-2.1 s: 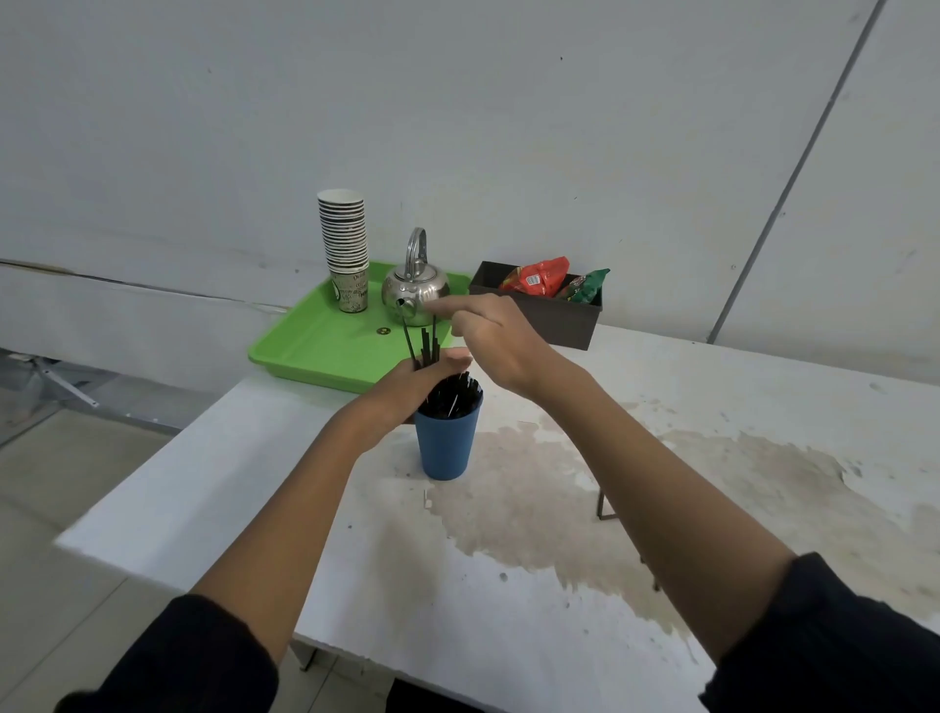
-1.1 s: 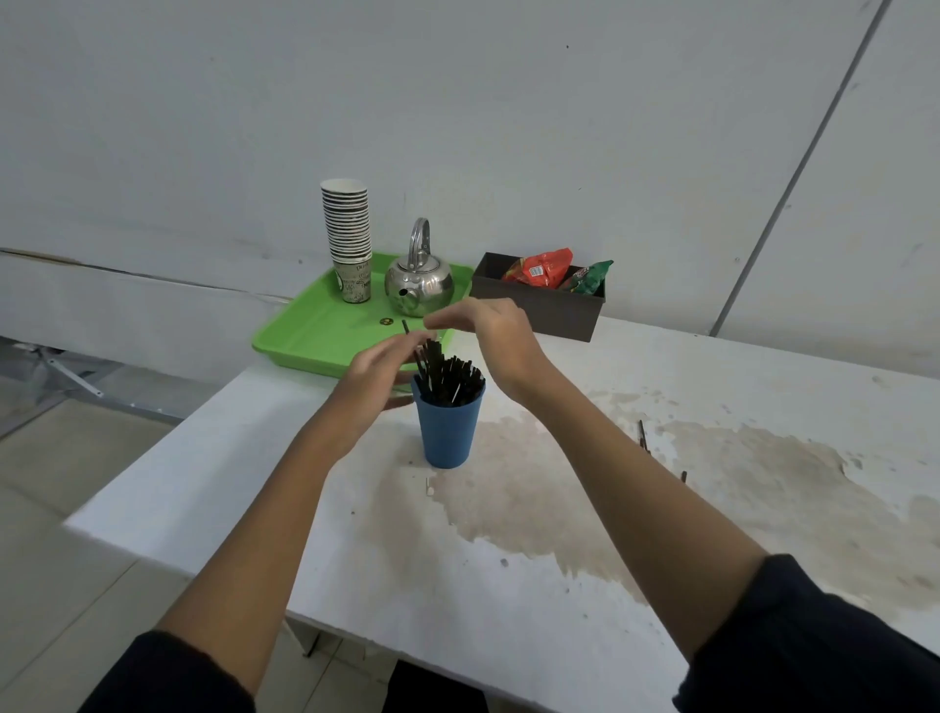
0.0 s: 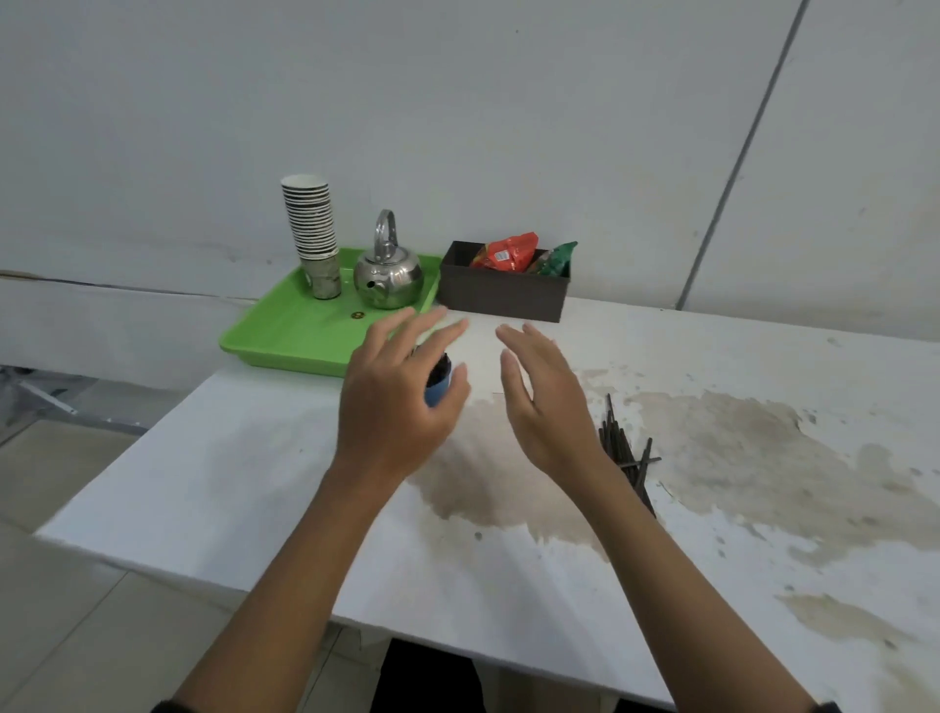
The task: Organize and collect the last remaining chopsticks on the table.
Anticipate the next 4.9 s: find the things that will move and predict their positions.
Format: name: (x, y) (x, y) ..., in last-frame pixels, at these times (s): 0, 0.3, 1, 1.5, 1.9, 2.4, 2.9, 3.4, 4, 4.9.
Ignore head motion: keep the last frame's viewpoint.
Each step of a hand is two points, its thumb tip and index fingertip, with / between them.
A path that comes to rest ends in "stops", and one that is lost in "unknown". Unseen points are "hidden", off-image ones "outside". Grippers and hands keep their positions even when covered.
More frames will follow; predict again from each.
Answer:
bundle of black chopsticks: (626, 456) (626, 456) (626, 456) (626, 456) (626, 456) (613, 450) (607, 443) (603, 438) (655, 438) (675, 406)
left hand: (459, 365)/(458, 323) (590, 418)/(590, 398) (585, 420)/(568, 418) (590, 402)/(604, 390) (576, 395)/(593, 383) (553, 382)/(559, 381) (549, 374)/(557, 379) (546, 374)/(554, 379) (541, 368)/(552, 374) (592, 376)/(608, 372)
right hand: (509, 357)/(498, 330) (638, 406)/(633, 380) (640, 444)/(648, 480) (603, 446)/(619, 443) (614, 430)/(617, 435) (564, 427)/(624, 457) (593, 444)/(617, 463) (610, 445)/(613, 460) (637, 413)/(633, 438) (643, 374)/(675, 410)

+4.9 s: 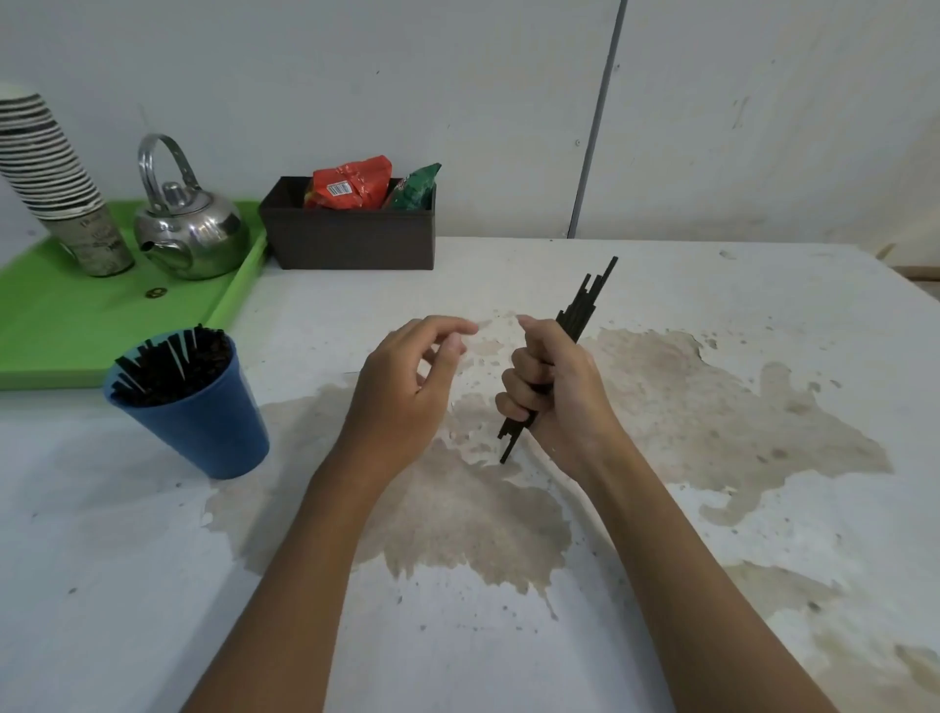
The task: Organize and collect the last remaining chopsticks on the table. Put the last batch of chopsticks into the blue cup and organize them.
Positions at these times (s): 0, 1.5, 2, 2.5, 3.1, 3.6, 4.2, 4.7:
blue plastic cup: (198, 415) (198, 415) (198, 415) (198, 415) (198, 415) (194, 414) (193, 417) (176, 420)
bundle of black chopsticks: (552, 363) (526, 389) (523, 395) (461, 380) (303, 321) (256, 238) (233, 299) (217, 330)
left hand: (452, 336)/(474, 327) (523, 304)/(576, 297) (467, 283)/(492, 245) (381, 332)/(416, 303) (192, 380)/(87, 289) (234, 419)/(135, 356) (231, 418)/(130, 358) (222, 423)/(122, 357)
right hand: (514, 324)/(559, 366) (499, 351)/(535, 383) (495, 356)/(542, 389) (431, 319)/(463, 369) (254, 234)/(277, 294) (212, 153)/(219, 215) (210, 215)/(182, 259) (142, 303)/(180, 362)

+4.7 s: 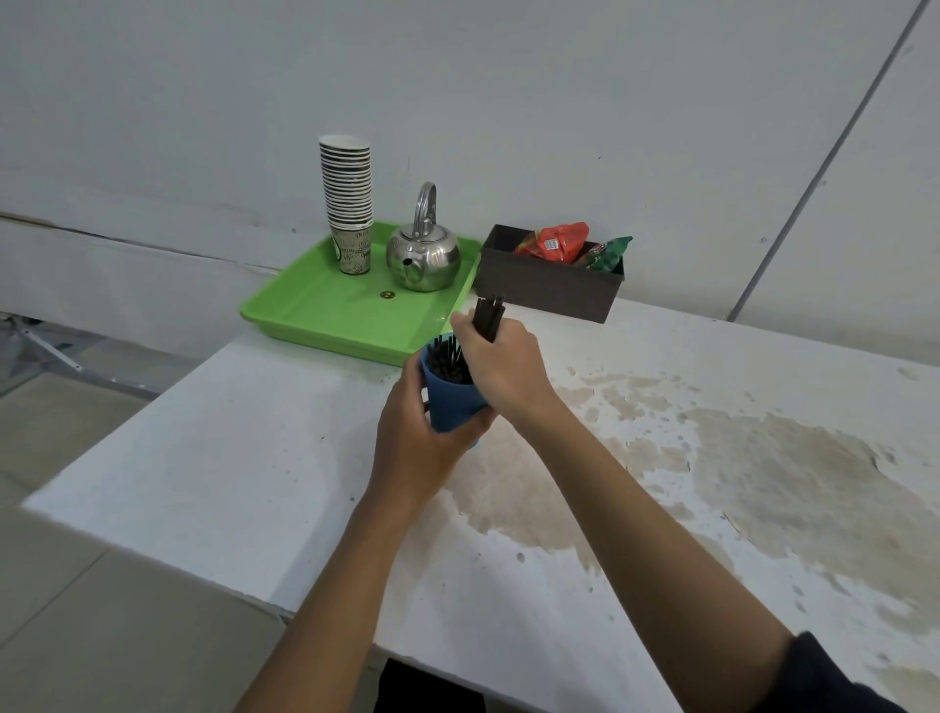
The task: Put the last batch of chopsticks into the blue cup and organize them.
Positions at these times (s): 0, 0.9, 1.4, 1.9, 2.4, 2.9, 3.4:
blue plastic cup: (454, 397) (457, 396) (454, 397) (460, 396) (478, 355) (496, 293) (495, 286)
left hand: (498, 408)/(448, 345) (499, 406)/(449, 343) (497, 410)/(448, 349) (499, 407)/(445, 348) (517, 362)/(456, 318) (524, 301)/(480, 266) (517, 298)/(477, 266)
right hand: (456, 310)/(463, 356) (467, 314)/(467, 310) (472, 342)/(458, 312) (495, 333)/(489, 299) (555, 412)/(548, 388) (579, 398)/(578, 366) (579, 398)/(578, 365)

